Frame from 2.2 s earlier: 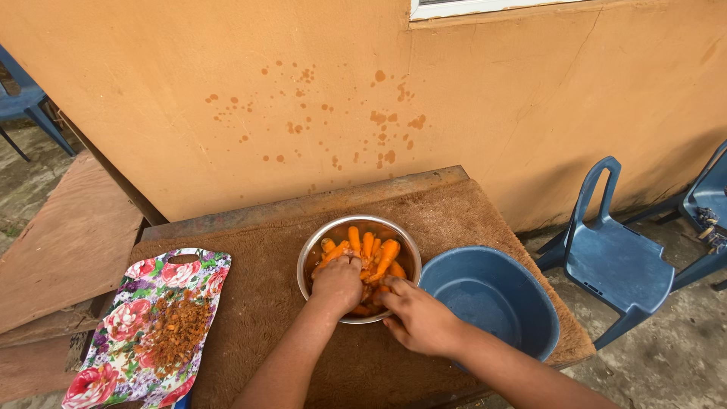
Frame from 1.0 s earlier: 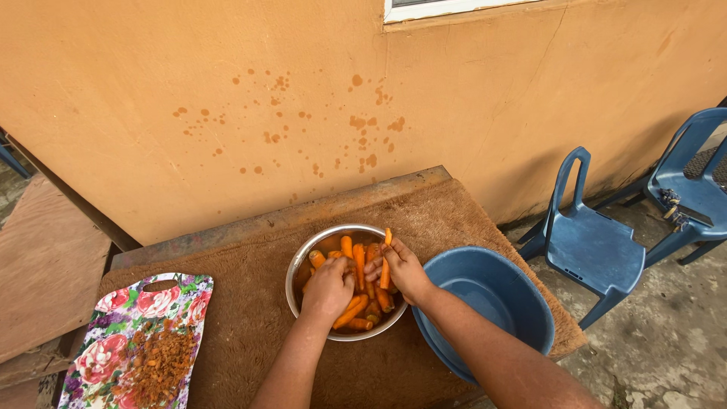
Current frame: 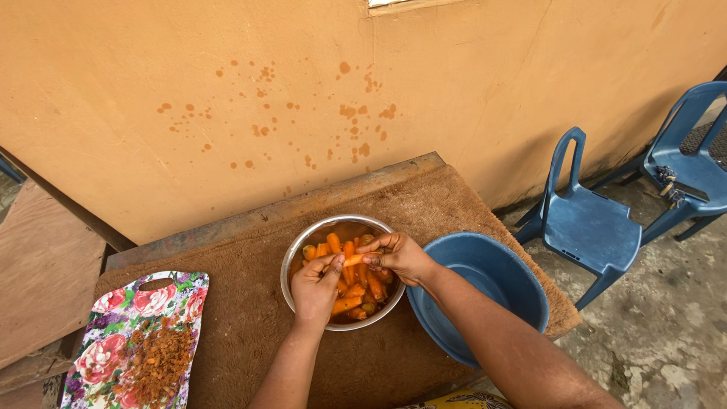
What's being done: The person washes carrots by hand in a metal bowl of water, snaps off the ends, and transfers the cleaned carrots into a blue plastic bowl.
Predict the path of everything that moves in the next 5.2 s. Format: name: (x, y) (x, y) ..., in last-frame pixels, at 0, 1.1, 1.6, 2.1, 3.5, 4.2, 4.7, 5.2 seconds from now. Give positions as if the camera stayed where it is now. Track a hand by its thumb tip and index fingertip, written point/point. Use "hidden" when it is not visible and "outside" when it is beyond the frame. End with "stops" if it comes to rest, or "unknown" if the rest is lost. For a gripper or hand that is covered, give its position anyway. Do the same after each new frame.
long thin carrot: (357, 259) (344, 268) (355, 255) (352, 259) (346, 262) (356, 269) (374, 268) (374, 250)
left hand: (341, 261)/(342, 256) (346, 266)/(346, 254) (345, 268)/(349, 261) (354, 264)/(356, 265) (350, 278)/(346, 267) (336, 251)/(346, 261) (352, 250)/(348, 252) (376, 260)/(373, 250)
right hand: (366, 258)/(359, 251) (349, 280)/(344, 253) (363, 271)/(352, 239) (349, 265)/(350, 271) (368, 296)/(368, 282) (375, 288)/(356, 262) (396, 270)/(395, 278) (373, 266)/(364, 269)

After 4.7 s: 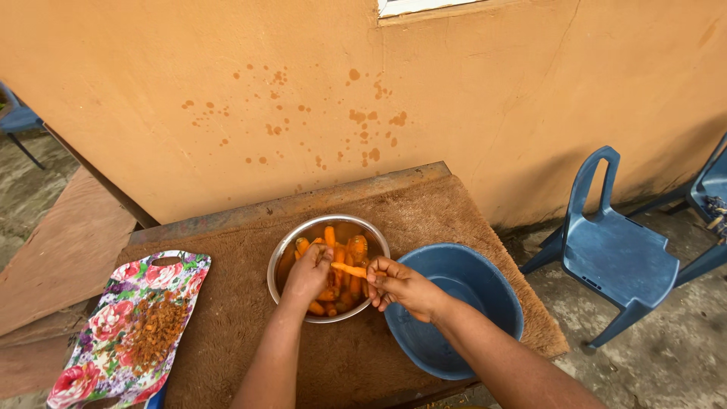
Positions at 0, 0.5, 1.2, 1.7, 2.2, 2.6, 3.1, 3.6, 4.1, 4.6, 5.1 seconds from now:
long thin carrot: (350, 269) (352, 252) (348, 275) (347, 273) (340, 275) (346, 280) (328, 264) (333, 271) (391, 282) (433, 309) (453, 324)
tapered carrot: hidden hidden hidden hidden hidden hidden hidden hidden hidden (321, 252) (336, 249)
left hand: (332, 250)/(331, 251) (349, 261)/(350, 251) (347, 277)/(334, 281) (339, 284)/(341, 273) (331, 288)/(337, 264) (326, 291)/(335, 282) (326, 259)/(322, 252) (326, 249)/(324, 264) (366, 295)/(364, 287) (332, 259)/(324, 248) (319, 268)/(321, 253)
right hand: (366, 273)/(366, 281) (351, 267)/(343, 270) (353, 284)/(360, 278) (353, 291)/(348, 287) (349, 286)/(344, 271) (357, 284)/(348, 275) (348, 276)/(345, 263) (335, 277)/(349, 279) (406, 294)/(405, 279) (447, 304)/(448, 290) (344, 285)/(337, 260)

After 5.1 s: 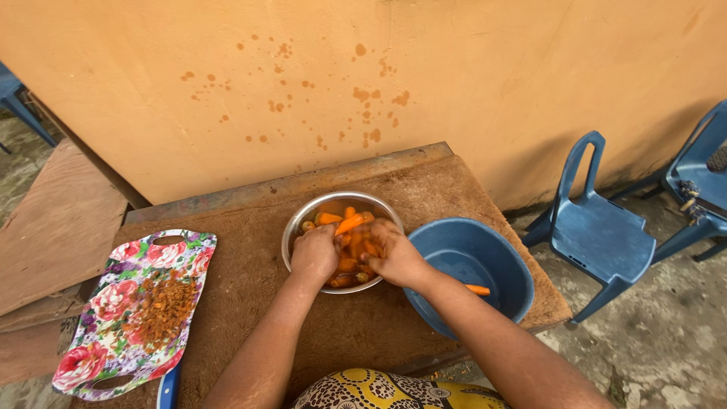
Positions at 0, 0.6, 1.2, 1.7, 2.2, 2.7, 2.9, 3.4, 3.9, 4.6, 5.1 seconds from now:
tapered carrot: (349, 224) (344, 245) (340, 242) (335, 239) (349, 233) (358, 246) (362, 246) (354, 240) (348, 247) (336, 253) (326, 240)
left hand: (333, 243)/(334, 229) (339, 232)/(346, 238) (345, 251)/(340, 235) (334, 232)/(338, 226) (347, 247)/(348, 232) (364, 252)/(354, 243) (365, 250)/(349, 261) (343, 259)/(344, 244) (342, 233)/(342, 234) (332, 226)/(340, 246) (321, 221)/(333, 224)
right hand: (364, 257)/(356, 232) (341, 258)/(345, 259) (354, 261)/(358, 249) (344, 244)/(357, 260) (363, 232)/(355, 219) (360, 228)/(363, 225) (367, 217)/(363, 229) (371, 264)/(362, 224) (352, 260)/(366, 256) (336, 276)/(329, 264) (356, 266)/(351, 257)

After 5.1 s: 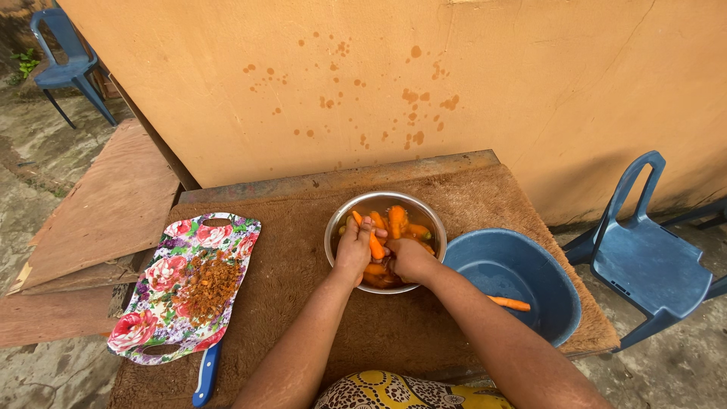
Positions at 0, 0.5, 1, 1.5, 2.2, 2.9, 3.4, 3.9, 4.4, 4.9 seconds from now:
tapered carrot: (369, 236) (391, 231) (385, 234) (379, 236) (325, 236) (315, 275) (388, 303) (488, 298) (506, 314) (506, 314)
metal bowl: (385, 242) (385, 242) (385, 242) (385, 242) (382, 249) (375, 290) stops
left hand: (367, 216)/(376, 221) (389, 242)/(392, 246) (395, 277)/(384, 259) (377, 252)/(370, 242) (332, 253)/(317, 244) (315, 301)/(305, 285) (386, 316)/(380, 296) (394, 305)/(385, 294) (352, 314)/(361, 302) (386, 310)/(372, 304)
right hand: (395, 265)/(389, 256) (388, 238)/(389, 239) (398, 255)/(393, 245) (389, 281)/(393, 229) (402, 306)/(394, 303) (371, 370)/(382, 350) (411, 317)/(408, 299) (515, 306)/(504, 296) (442, 324)/(443, 306) (387, 297)/(381, 285)

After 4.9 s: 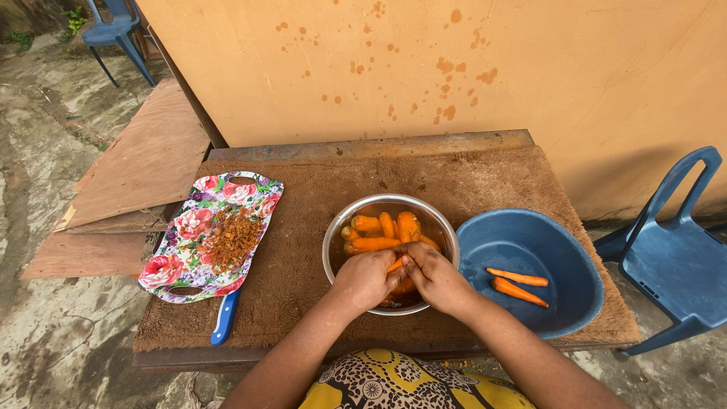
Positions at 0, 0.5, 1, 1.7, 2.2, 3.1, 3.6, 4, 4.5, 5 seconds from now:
short thick carrot: (396, 265) (398, 252) (394, 251) (410, 251) (419, 252) (402, 250) (394, 249) (397, 243) (394, 253) (392, 258)
left hand: (403, 276)/(389, 269) (392, 248)/(398, 240) (393, 244)/(391, 247) (404, 252)/(402, 263) (389, 238)/(394, 255) (382, 234)/(385, 244) (380, 236)/(386, 231) (395, 247)/(394, 227) (381, 238)/(384, 231) (382, 236)/(387, 238)
right hand: (405, 262)/(400, 251) (401, 272)/(410, 263) (401, 270)/(410, 241) (408, 260)/(403, 258) (411, 241)/(408, 257) (402, 269)/(400, 252) (393, 263)/(387, 256) (403, 264)/(396, 231) (397, 266)/(387, 257) (396, 259)/(386, 254)

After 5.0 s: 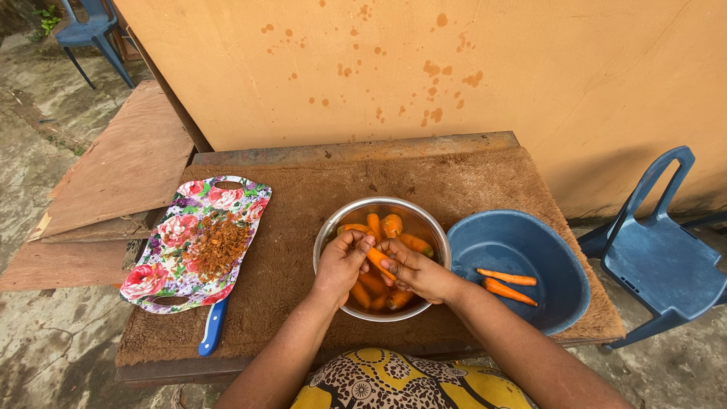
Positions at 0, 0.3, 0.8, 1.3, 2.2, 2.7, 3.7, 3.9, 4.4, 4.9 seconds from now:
short thick carrot: (381, 261) (392, 249) (389, 252) (379, 265) (397, 251) (388, 262) (392, 258) (405, 258) (438, 259) (452, 261)
left hand: (369, 239)/(374, 240) (375, 243)/(373, 241) (370, 248)/(370, 242) (369, 248)/(368, 242) (370, 249)/(370, 244) (372, 252)/(372, 246) (370, 252)/(371, 246) (371, 253)/(373, 247) (368, 259)/(370, 253) (378, 264)/(380, 260)
right hand: (384, 262)/(374, 257) (390, 255)/(386, 241) (389, 273)/(377, 252) (377, 268)/(383, 265) (380, 262)/(382, 258) (383, 275)/(377, 248) (396, 258)/(382, 253) (395, 254)/(383, 254) (435, 276)/(423, 260) (449, 276)/(443, 258)

